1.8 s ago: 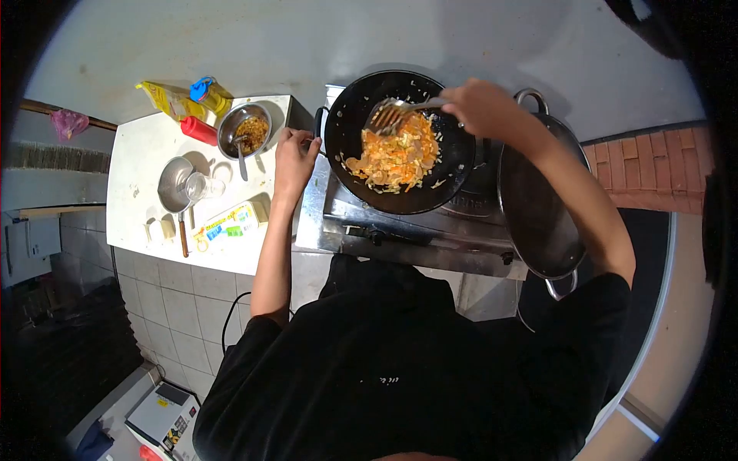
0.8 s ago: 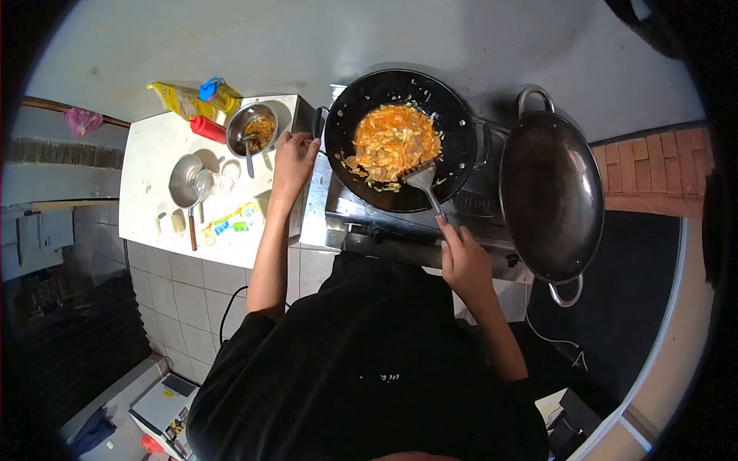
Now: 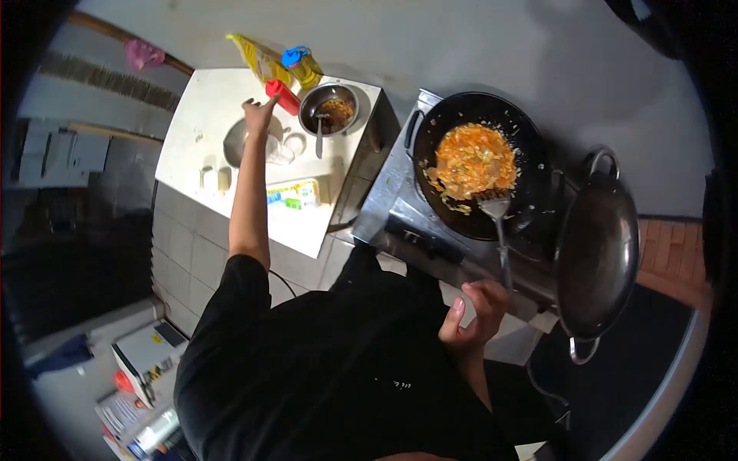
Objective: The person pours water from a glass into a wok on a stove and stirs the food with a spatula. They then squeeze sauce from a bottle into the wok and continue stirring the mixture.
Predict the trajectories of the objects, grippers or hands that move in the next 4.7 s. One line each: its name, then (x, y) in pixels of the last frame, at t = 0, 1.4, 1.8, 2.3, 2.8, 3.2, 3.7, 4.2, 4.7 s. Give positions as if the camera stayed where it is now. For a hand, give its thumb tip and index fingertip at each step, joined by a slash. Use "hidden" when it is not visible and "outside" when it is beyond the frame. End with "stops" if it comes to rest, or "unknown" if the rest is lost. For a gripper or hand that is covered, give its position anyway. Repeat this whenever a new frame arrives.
red squeeze sauce bottle: (284, 97) (463, 220) (608, 253) (557, 167) (613, 175) (546, 158) (588, 166) (590, 156) (575, 160)
left hand: (279, 95)/(250, 100) (469, 259)/(454, 194) (433, 248)/(439, 231) (412, 230)/(418, 223) (399, 218)/(406, 212) (399, 211)/(404, 204) (396, 208)/(401, 204) (403, 209)/(409, 204) (394, 207)/(402, 202)
right hand: (462, 299)/(470, 287) (528, 221)/(486, 193) (647, 276)/(639, 246) (582, 153)/(593, 153) (646, 162)/(644, 151) (566, 133)/(578, 140) (617, 147)/(625, 159) (623, 141)/(629, 154) (605, 144)/(618, 156)

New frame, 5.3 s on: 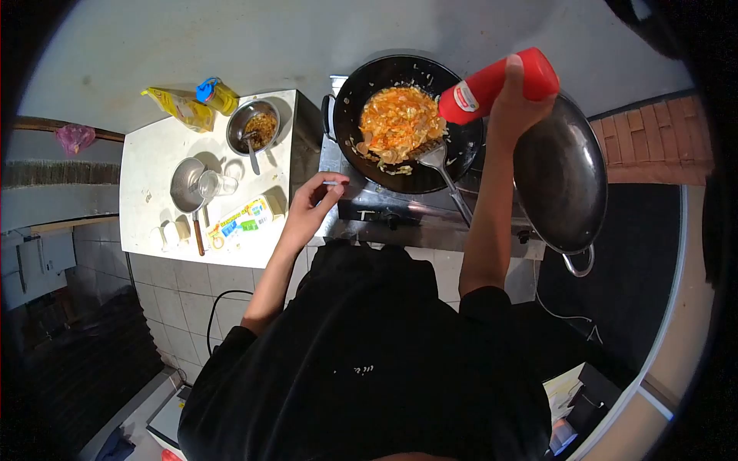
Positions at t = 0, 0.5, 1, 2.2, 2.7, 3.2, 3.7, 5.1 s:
metal slotted spatula: (447, 180) (447, 180) (447, 180) (447, 180) (447, 180) (447, 180) (447, 180) (478, 100)
red squeeze sauce bottle: (496, 86) (454, 49) (448, 38) (505, 81) (383, 91) (179, 153) (194, 132) (204, 136)
left hand: (339, 189)/(345, 183) (346, 188)/(349, 182) (329, 186)/(333, 180) (377, 199)/(381, 191) (343, 193)/(310, 142) (181, 156)/(169, 153) (200, 128)/(183, 131) (293, 119)/(295, 119)
right hand: (509, 57)/(528, 62) (448, 16)/(480, 18) (455, 9)/(481, 15) (526, 51)/(533, 58) (451, 83)/(416, 71) (218, 156)/(211, 178) (449, 196)/(459, 181) (503, 108)/(506, 104)

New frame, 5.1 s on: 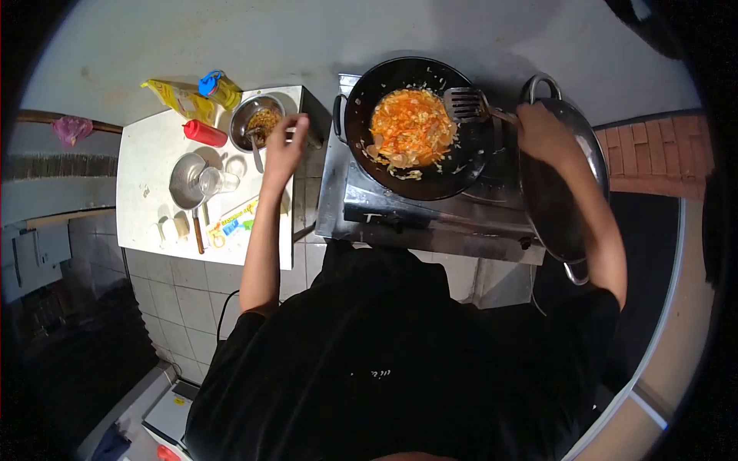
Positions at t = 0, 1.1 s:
metal slotted spatula: (496, 112) (453, 136)
left hand: (305, 120)/(305, 119) (341, 126)/(335, 128)
right hand: (519, 122)/(522, 117) (471, 131)/(484, 142)

